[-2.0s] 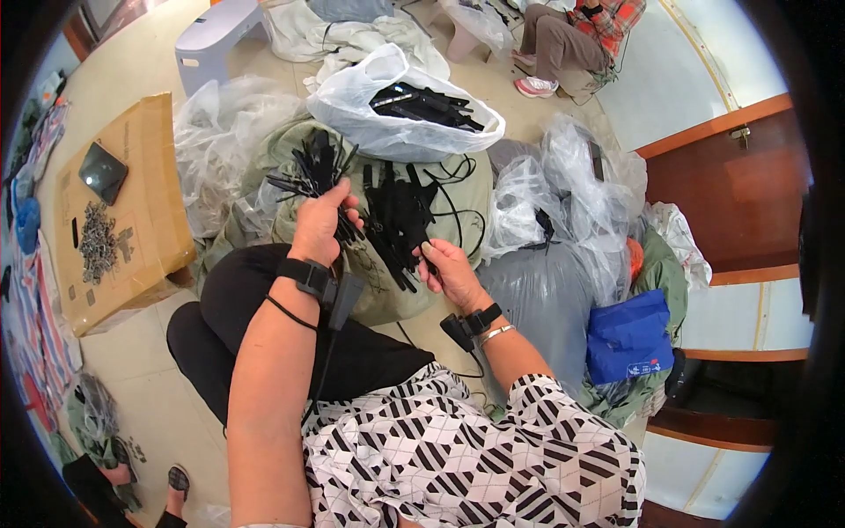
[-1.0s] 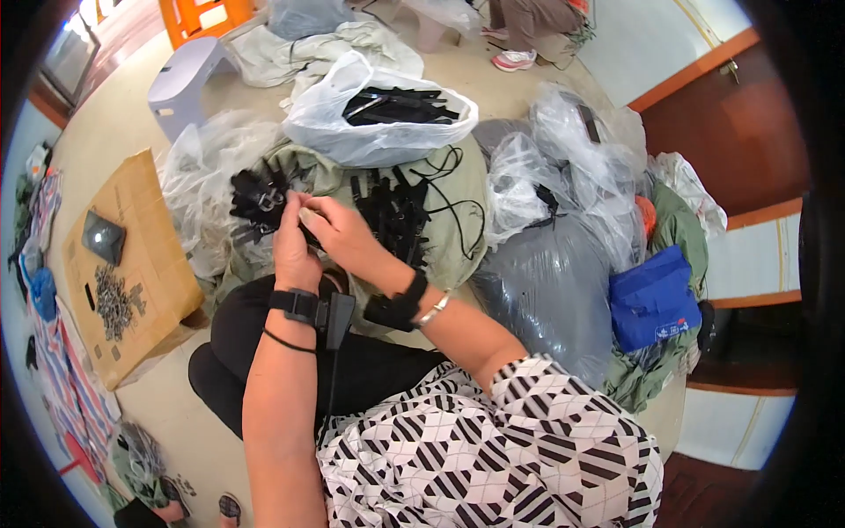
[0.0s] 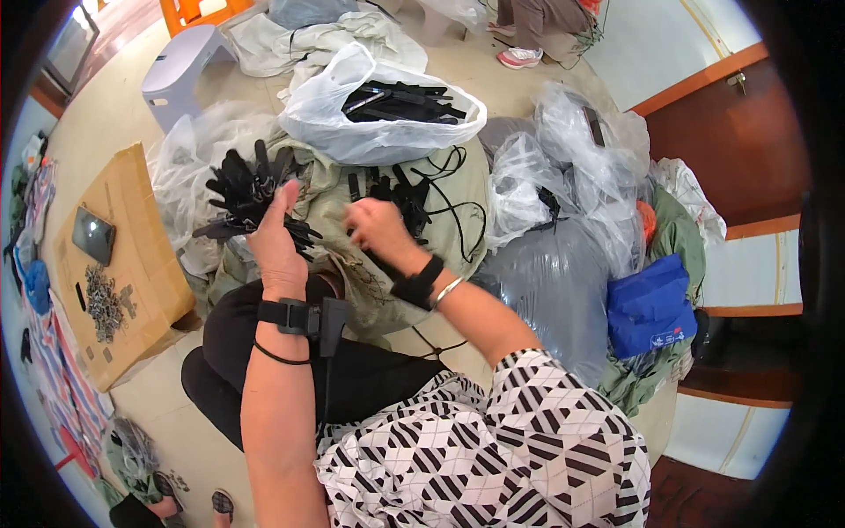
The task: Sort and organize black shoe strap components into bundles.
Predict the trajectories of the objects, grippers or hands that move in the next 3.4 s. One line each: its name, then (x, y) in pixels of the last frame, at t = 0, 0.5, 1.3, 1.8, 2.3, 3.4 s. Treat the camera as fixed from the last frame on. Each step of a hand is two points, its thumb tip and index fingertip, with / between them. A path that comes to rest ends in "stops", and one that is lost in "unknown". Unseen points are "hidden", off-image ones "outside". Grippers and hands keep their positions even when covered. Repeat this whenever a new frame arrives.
bundle of black shoe straps: (255, 197) (258, 198) (286, 199) (285, 196) (285, 197) (299, 204)
left hand: (281, 190)/(289, 183) (285, 193)/(295, 190) (316, 204)/(324, 208) (316, 199)/(326, 202) (314, 199)/(324, 203) (330, 196)/(341, 218)
right hand: (351, 213)/(348, 218) (410, 206)/(402, 197) (411, 193)/(406, 194) (395, 201)/(408, 202) (412, 206)/(413, 207) (341, 225)/(347, 219)

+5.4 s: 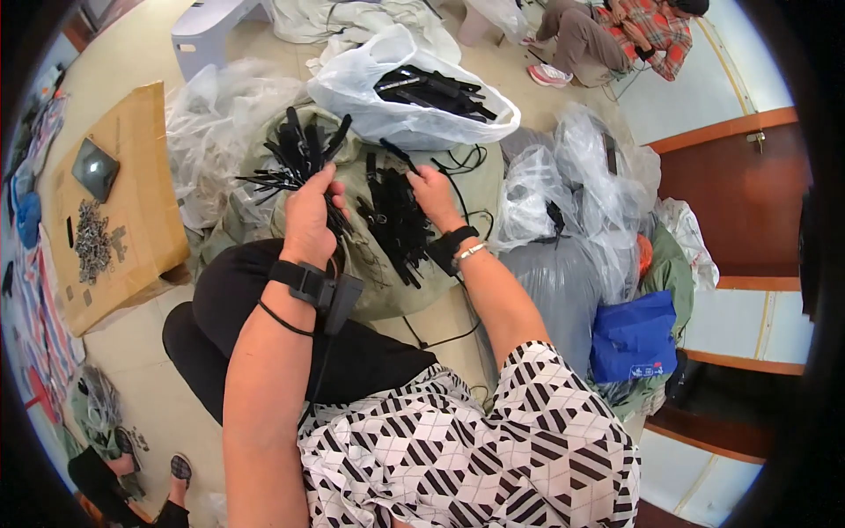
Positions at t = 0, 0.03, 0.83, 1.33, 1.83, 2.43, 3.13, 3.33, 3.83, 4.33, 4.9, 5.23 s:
bundle of black shoe straps: (301, 161) (307, 159) (307, 162) (312, 161) (298, 152) (299, 158) (304, 158) (304, 158) (310, 156) (305, 160) (342, 167) (345, 167)
black shoe strap: (400, 156) (395, 157) (430, 181) (353, 179) hidden hidden hidden hidden hidden hidden hidden hidden
black shoe strap: hidden hidden hidden hidden hidden hidden hidden hidden (419, 212) (426, 231) (375, 167) hidden
left hand: (328, 165)/(332, 176) (331, 165)/(334, 176) (336, 166)/(343, 178) (340, 157)/(353, 177) (323, 154)/(330, 161) (331, 163)/(336, 166) (336, 162)/(340, 168) (336, 162)/(340, 168) (340, 162)/(343, 168) (339, 169)/(342, 174) (369, 192)/(369, 196) (378, 191)/(379, 190)
right hand: (408, 174)/(409, 174) (406, 172)/(406, 172) (426, 197)/(436, 168) (351, 182)/(351, 179) (387, 209)/(380, 210) (402, 237)/(410, 222) (435, 198)/(430, 205) (421, 204)/(419, 213) (410, 214)/(416, 222) (421, 220)/(419, 216) (377, 192)/(377, 192) (405, 172)/(403, 178)

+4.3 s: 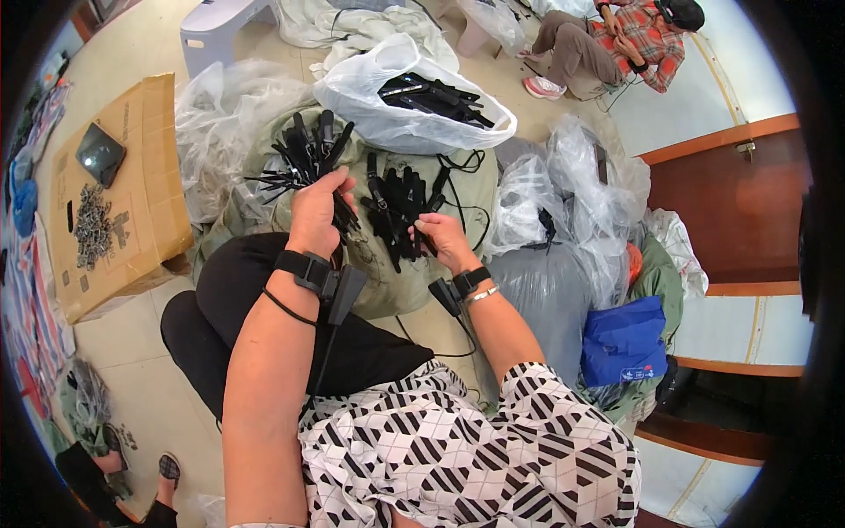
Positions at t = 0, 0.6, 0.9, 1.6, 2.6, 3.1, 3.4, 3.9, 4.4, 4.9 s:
bundle of black shoe straps: (310, 158) (347, 166) (350, 166) (316, 151) (315, 156) (324, 156) (350, 157) (353, 155) (334, 158) (331, 147)
black shoe strap: (421, 234) (377, 167) hidden hidden hidden hidden hidden hidden hidden hidden
black shoe strap: hidden hidden hidden hidden (429, 225) (411, 178) (414, 206) (416, 208) (385, 179) (366, 136)
left hand: (343, 167)/(345, 173) (372, 191)/(371, 195) (380, 189)/(381, 188) (350, 163)/(354, 170) (349, 167)/(350, 175) (358, 172)/(359, 180) (381, 185)/(386, 168) (384, 186)/(383, 179) (367, 177)/(372, 177) (361, 177)/(369, 170)
right hand: (416, 222)/(415, 219) (378, 191)/(378, 191) (406, 173)/(404, 179) (417, 220)/(431, 217) (429, 233)/(432, 235) (414, 206)/(413, 208) (422, 199)/(422, 201) (420, 201)/(407, 213) (404, 181)/(394, 177) (380, 191)/(366, 160)

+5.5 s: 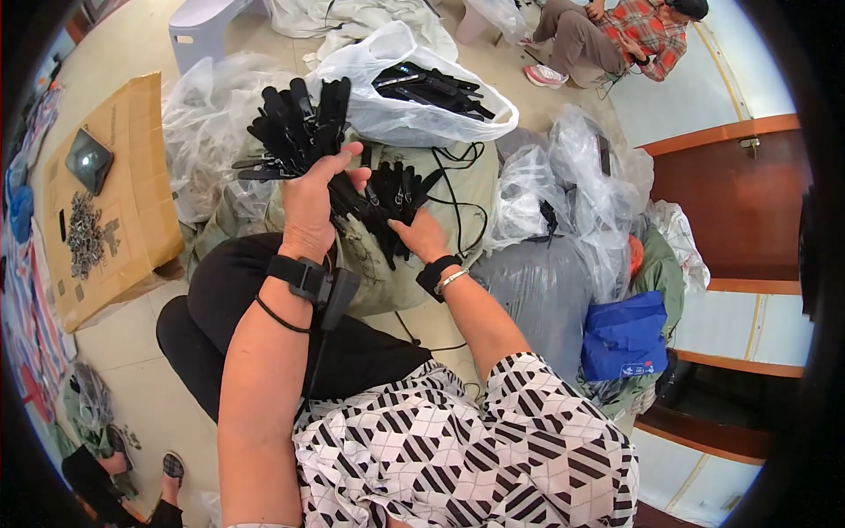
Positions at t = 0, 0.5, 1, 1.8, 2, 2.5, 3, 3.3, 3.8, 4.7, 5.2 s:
bundle of black shoe straps: (302, 137) (299, 143) (320, 169) (292, 150) (299, 151) (312, 152) (303, 161) (311, 156) (296, 150) (297, 149) (340, 158)
black shoe strap: (425, 189) (426, 186) (376, 192) hidden hidden hidden hidden hidden hidden hidden hidden
pair of black shoe straps: hidden hidden hidden hidden (410, 208) (425, 195) (415, 168) (369, 161) (394, 155) (343, 142) hidden
black shoe strap: hidden hidden hidden hidden hidden hidden hidden hidden hidden (406, 192) (377, 158)
left hand: (344, 155)/(351, 145) (338, 157)/(345, 157) (356, 167)/(360, 190) (330, 159)/(335, 172) (332, 165)/(336, 175) (346, 168)/(350, 179) (337, 174)/(346, 179) (348, 165)/(356, 167) (333, 165)/(342, 169) (338, 159)/(341, 174) (369, 180)/(373, 179)
right hand: (397, 218)/(418, 220) (428, 210)/(426, 219) (396, 194)/(389, 191) (432, 195)/(434, 206) (397, 241)/(413, 253) (428, 227)/(432, 236) (432, 204)/(424, 202) (387, 202)/(379, 190) (402, 205)/(388, 191) (407, 200)/(411, 204) (376, 206)/(377, 181)

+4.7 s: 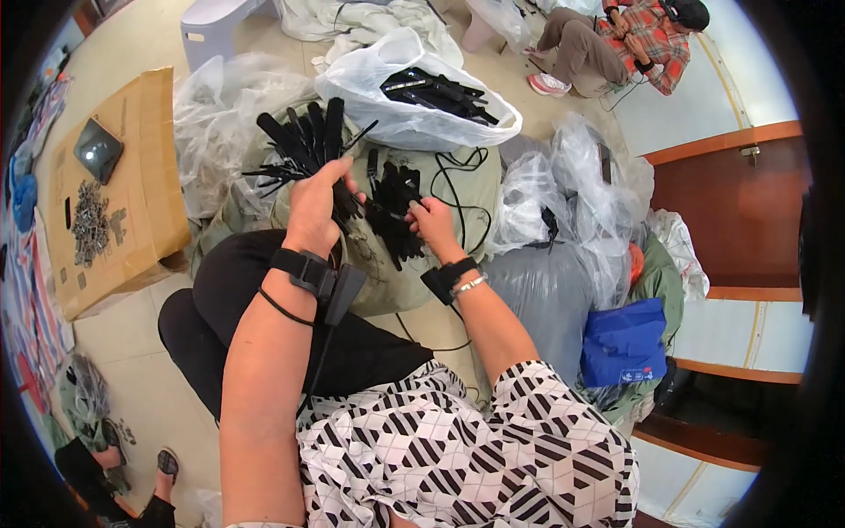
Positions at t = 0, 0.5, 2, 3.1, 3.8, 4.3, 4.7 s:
bundle of black shoe straps: (309, 148) (350, 158) (308, 149) (348, 160) (298, 145) (305, 152) (304, 154)
black shoe strap: (412, 195) (386, 159) hidden hidden hidden hidden hidden
black shoe strap: hidden hidden (422, 189) (399, 152) (344, 129) stops
left hand: (349, 159)/(351, 174) (378, 180)/(381, 180) (345, 163)/(348, 169) (374, 185)/(378, 183) (332, 153)/(335, 167) (339, 161)/(342, 173) (340, 165)/(342, 174)
right hand: (412, 203)/(416, 207) (384, 206)/(385, 182) (407, 213)/(419, 211) (390, 190)/(385, 179) (427, 192)/(427, 189) (401, 222)/(416, 226) (428, 211)/(425, 214)

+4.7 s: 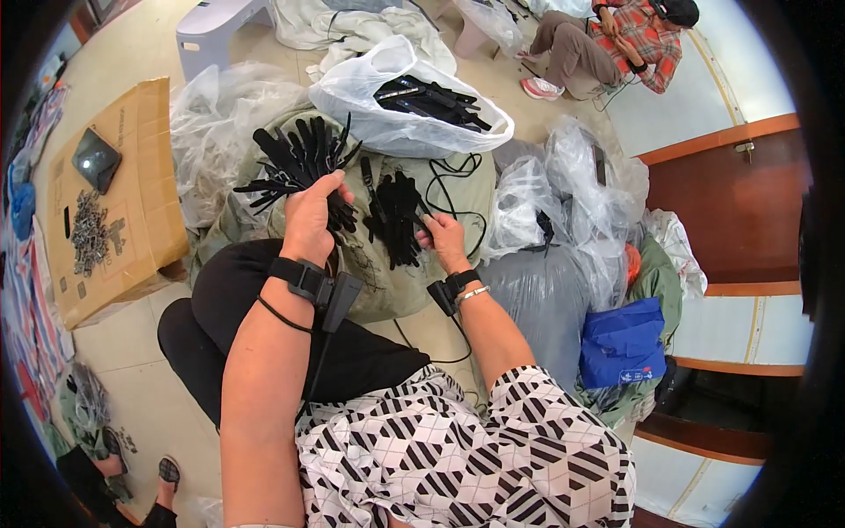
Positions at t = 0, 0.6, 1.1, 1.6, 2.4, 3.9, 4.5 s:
bundle of black shoe straps: (302, 161) (309, 165) (325, 164) (321, 158) (300, 161) (312, 154) (305, 155)
black shoe strap: (421, 209) (434, 191) (374, 173) (361, 159) hidden hidden hidden
left hand: (338, 172)/(340, 181) (342, 173)/(345, 184) (359, 176)/(360, 184) (352, 165)/(355, 176) (335, 169)/(341, 180) (348, 172)/(354, 183) (340, 170)/(345, 181)
right hand: (425, 217)/(422, 220) (455, 213)/(447, 207) (396, 184)/(389, 165) (367, 203)/(353, 185) (406, 233)/(420, 233) (398, 195)/(395, 201) (402, 222)/(413, 221)

